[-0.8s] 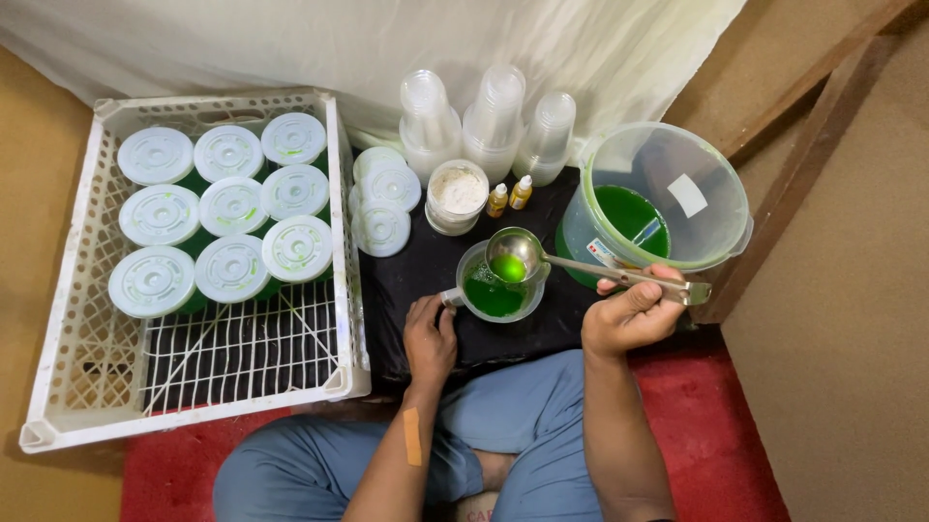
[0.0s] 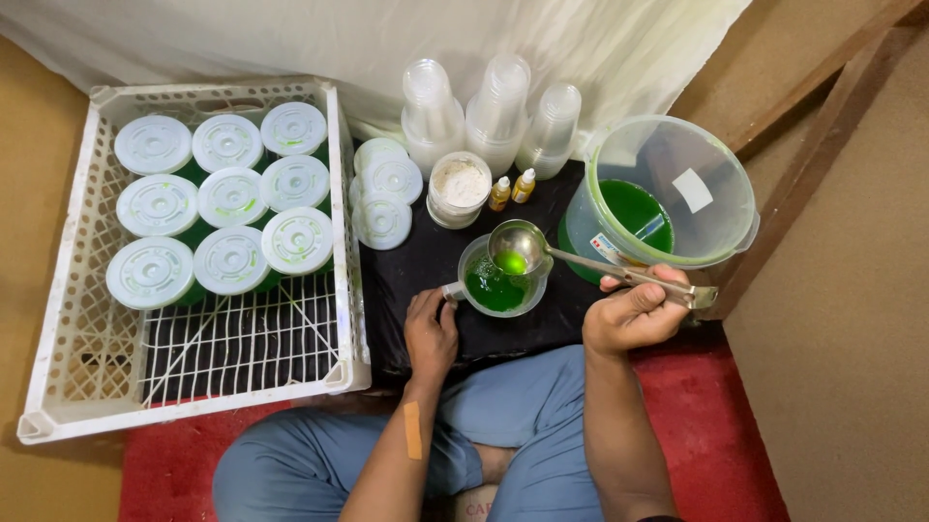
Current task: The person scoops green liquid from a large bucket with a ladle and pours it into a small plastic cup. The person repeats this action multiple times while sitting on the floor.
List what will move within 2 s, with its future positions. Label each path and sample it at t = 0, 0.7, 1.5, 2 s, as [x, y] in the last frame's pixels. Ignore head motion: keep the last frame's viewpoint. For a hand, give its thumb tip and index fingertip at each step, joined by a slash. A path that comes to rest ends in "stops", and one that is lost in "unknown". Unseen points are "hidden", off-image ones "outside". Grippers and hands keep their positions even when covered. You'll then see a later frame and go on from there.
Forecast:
right hand: [667, 290]/[659, 269] [665, 291]/[657, 271] [662, 304]/[653, 278] [656, 312]/[648, 285]

